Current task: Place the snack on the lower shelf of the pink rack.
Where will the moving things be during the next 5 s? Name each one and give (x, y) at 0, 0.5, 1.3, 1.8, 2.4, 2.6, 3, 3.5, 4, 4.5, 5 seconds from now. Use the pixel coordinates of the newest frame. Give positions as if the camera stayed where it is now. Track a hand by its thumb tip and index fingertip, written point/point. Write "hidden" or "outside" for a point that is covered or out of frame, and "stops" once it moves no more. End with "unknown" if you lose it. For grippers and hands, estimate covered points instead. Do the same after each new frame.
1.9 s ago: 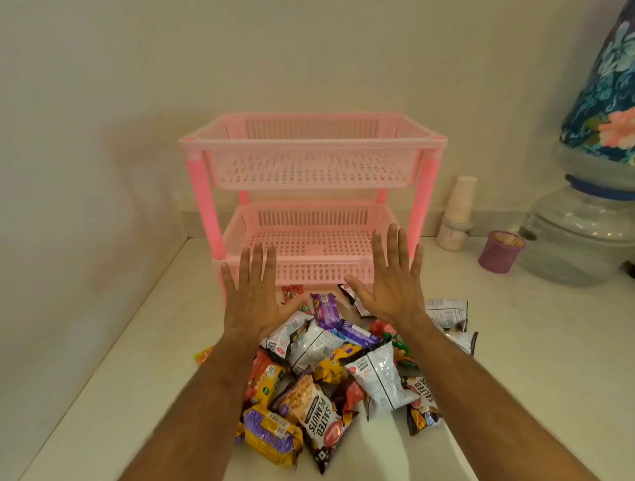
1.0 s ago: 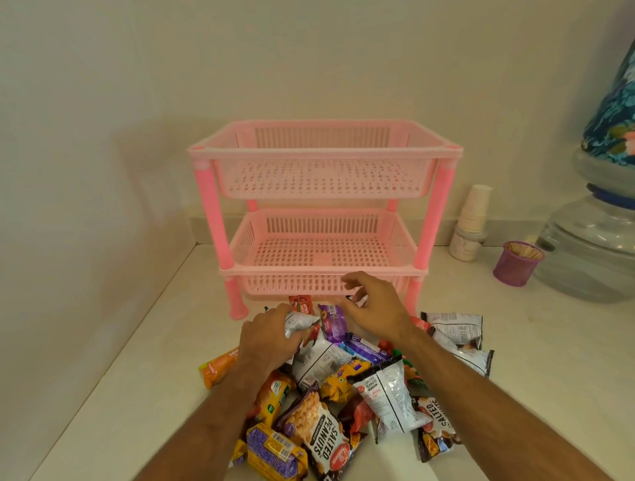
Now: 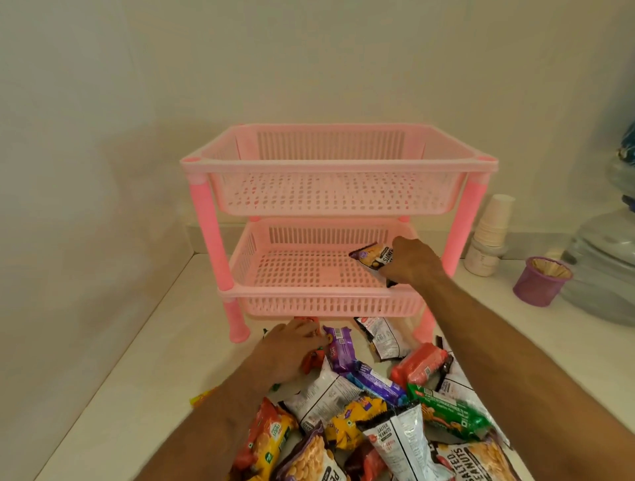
salted peanuts packet: (375, 258) hidden hidden hidden hidden (384, 278) stops
red biscuit packet: (313, 347) (311, 338) (360, 267) (350, 272) (345, 277) stops
salted peanuts packet: (322, 398) (322, 398) (326, 394) (329, 383) (330, 273) (346, 244) (367, 232) (371, 253) (376, 253) (381, 253) (386, 253)
purple snack packet: (340, 349) (340, 349) (340, 349) (340, 349) (340, 349) (340, 349) (346, 354) (342, 344) (346, 270) (348, 239) (340, 251)
left hand: (313, 365)/(327, 339) (317, 350)/(310, 321) (334, 403)/(318, 371) (335, 394)/(313, 374) (339, 286)/(322, 268) (335, 290)/(314, 272) (356, 356)/(350, 330) (349, 354)/(345, 343) (359, 285)/(342, 244) (340, 352)/(331, 326) (348, 345)/(333, 312)
right hand: (384, 272)/(396, 259) (352, 266)/(356, 257) (366, 277)/(371, 261) (343, 271)/(367, 269) (326, 282)/(325, 267) (349, 253)/(347, 233) (381, 262)/(375, 225) (378, 258)/(373, 241) (342, 270)/(340, 255) (346, 243)/(347, 240) (331, 254)/(336, 256)

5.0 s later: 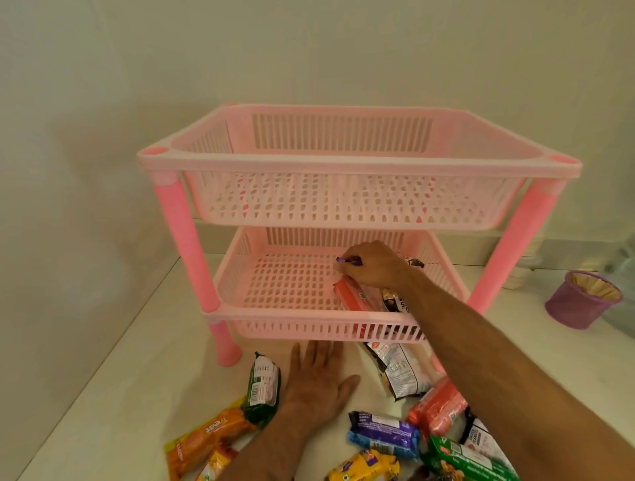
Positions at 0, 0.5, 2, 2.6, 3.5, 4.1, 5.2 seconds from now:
yellow and red biscuit packet: outside outside (327, 261) (317, 254) (321, 277) stops
salted peanuts packet: outside outside outside outside outside outside (276, 293)
left hand: (356, 374)/(339, 333) (348, 401)/(341, 381) (308, 370)/(298, 359) (331, 399)/(324, 370) outside outside/(296, 449) (285, 384)/(249, 380)
right hand: (339, 265)/(344, 266) (359, 270)/(359, 267) (317, 289)/(327, 244) (336, 264)/(320, 244) (326, 289)/(333, 280) (324, 359)/(329, 329) (300, 295)/(289, 273)

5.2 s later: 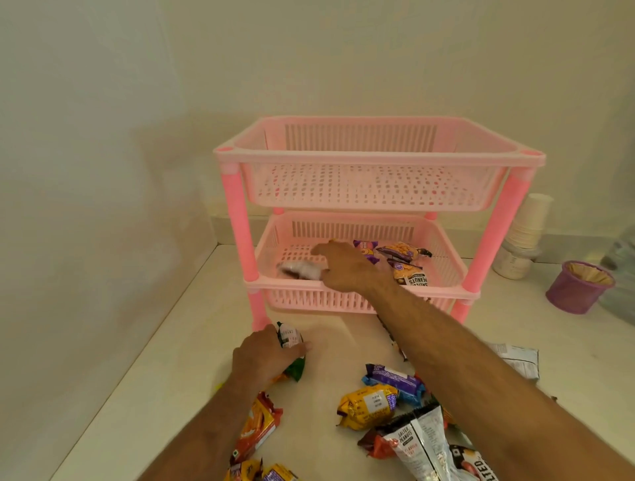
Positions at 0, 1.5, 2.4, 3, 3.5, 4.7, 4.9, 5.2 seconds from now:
green and white biscuit packet: (291, 349) (344, 269) (347, 273) stops
long orange and yellow packet: hidden (247, 387) (312, 291) (339, 232) (313, 253) (325, 261) stops
salted peanuts packet: (422, 446) (422, 446) (422, 446) (422, 446) hidden (429, 451) (423, 399) (383, 332)
left hand: (310, 344)/(280, 342) (275, 401)/(274, 359) (332, 306)/(303, 252) (328, 355)/(315, 327) (336, 346)/(321, 311) (451, 453)/(416, 419) (434, 398)/(415, 375) (377, 318)/(369, 310)
right hand: (324, 271)/(314, 254) (335, 276)/(338, 271) (300, 298)/(312, 293) (339, 228)/(343, 223) (319, 258)/(310, 252) (390, 301)/(389, 290) (410, 314)/(404, 304) (394, 345)/(384, 309)

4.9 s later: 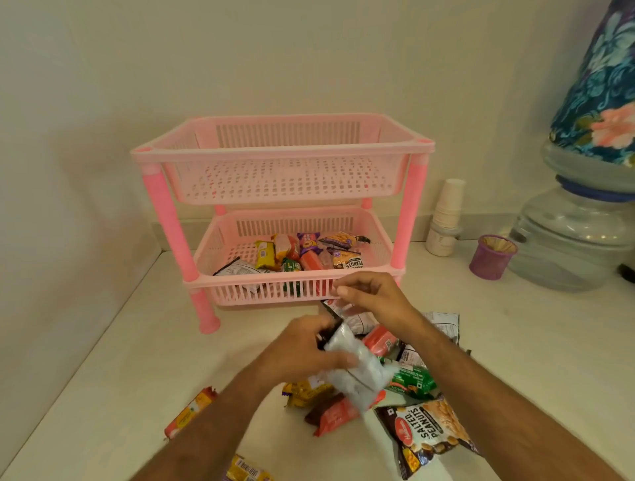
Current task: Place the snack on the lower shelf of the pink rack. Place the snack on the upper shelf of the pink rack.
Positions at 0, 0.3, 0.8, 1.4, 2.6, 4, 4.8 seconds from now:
salted peanuts packet: (355, 367) (319, 313) (267, 229) (233, 242) (244, 249) stops
yellow and purple biscuit packet: (308, 391) (308, 391) (308, 391) (308, 391) (315, 377) (354, 151) (370, 175)
green biscuit packet: (410, 381) (410, 381) (410, 381) (410, 381) (410, 381) (409, 379) (346, 249)
left hand: (359, 361)/(345, 346) (309, 300)/(303, 293) (292, 336)/(276, 313) (293, 335)/(277, 305) (329, 398)/(316, 361) (393, 388)/(398, 352) (344, 271)/(332, 250)
right hand: (338, 292)/(335, 285) (326, 322)/(318, 291) (277, 238)/(267, 222) (247, 246)/(237, 240) (317, 292)/(310, 280) (359, 141)/(355, 132) (331, 107)/(341, 100)

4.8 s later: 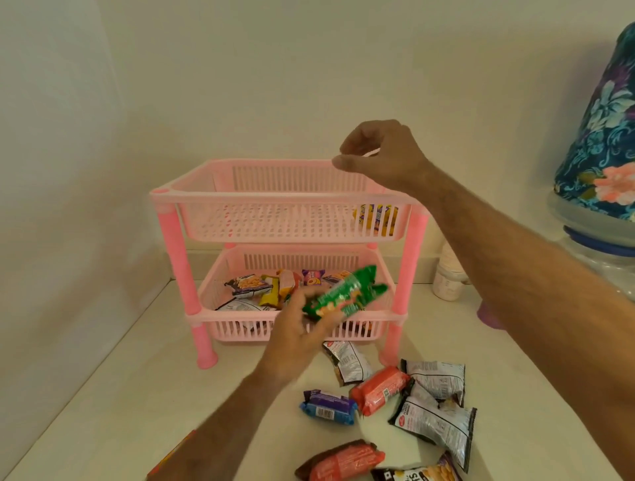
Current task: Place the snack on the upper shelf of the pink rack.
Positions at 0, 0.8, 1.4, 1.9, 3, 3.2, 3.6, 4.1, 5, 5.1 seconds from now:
green biscuit packet: (344, 295) (328, 163) (360, 188) stops
salted peanuts packet: (347, 361) (347, 361) (349, 356) (350, 359) (325, 135) (321, 161) (308, 187) stops
salted peanuts packet: (435, 380) (435, 380) (435, 380) (435, 380) (435, 380) (435, 380) (435, 380) (435, 380) (431, 346) (427, 331)
left hand: (341, 316)/(331, 294) (348, 354)/(348, 336) (340, 395)/(370, 376) (341, 366)/(349, 356) (295, 370)/(293, 363) (299, 383)/(289, 354) (301, 382)/(289, 351) (299, 382)/(290, 354) (312, 363)/(310, 353) (341, 348)/(336, 337)
right hand: (335, 161)/(345, 154) (339, 141)/(348, 135) (360, 190)/(361, 177) (345, 156)/(356, 158) (326, 131)/(338, 114) (328, 150)/(321, 143) (324, 186)/(323, 181) (350, 153)/(356, 160) (439, 363)/(436, 341) (425, 346)/(431, 323)

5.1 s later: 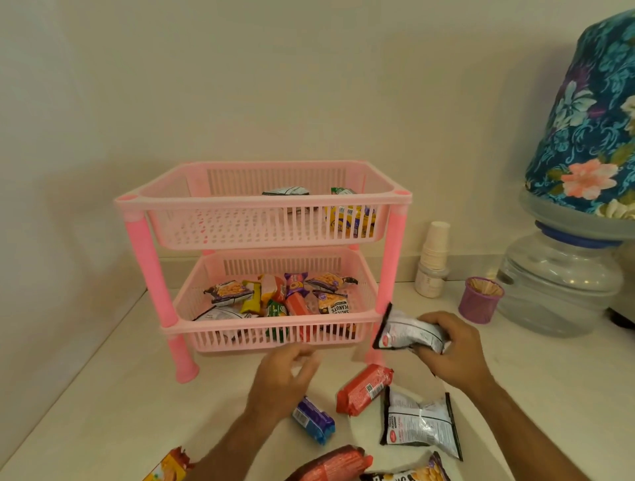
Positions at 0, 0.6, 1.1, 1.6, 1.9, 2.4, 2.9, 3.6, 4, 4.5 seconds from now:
salted peanuts packet: (410, 331) (344, 258) (248, 141) (238, 193) (231, 193) (204, 192) stops
salted peanuts packet: (421, 423) (421, 423) (419, 423) (428, 410) (395, 317) (336, 231) (274, 168) (265, 194) stops
salted peanuts packet: (409, 473) (409, 473) hidden hidden hidden hidden hidden (432, 456) (403, 408) (338, 242)
left hand: (325, 353)/(320, 342) (347, 253)/(333, 239) (231, 151)/(231, 139) (217, 176)/(227, 162) (309, 155)/(303, 160) (346, 223)/(338, 191) (278, 175)/(266, 148) (272, 191)/(261, 189) (291, 165)/(280, 168) (371, 238)/(351, 219)
right hand: (409, 346)/(414, 322) (356, 302)/(368, 252) (419, 428)/(407, 384) (439, 417)/(429, 398) (402, 333)/(397, 310) (352, 256)/(359, 214) (391, 390)/(380, 371) (409, 461)/(390, 457) (400, 407)/(409, 394) (351, 253)/(358, 235)

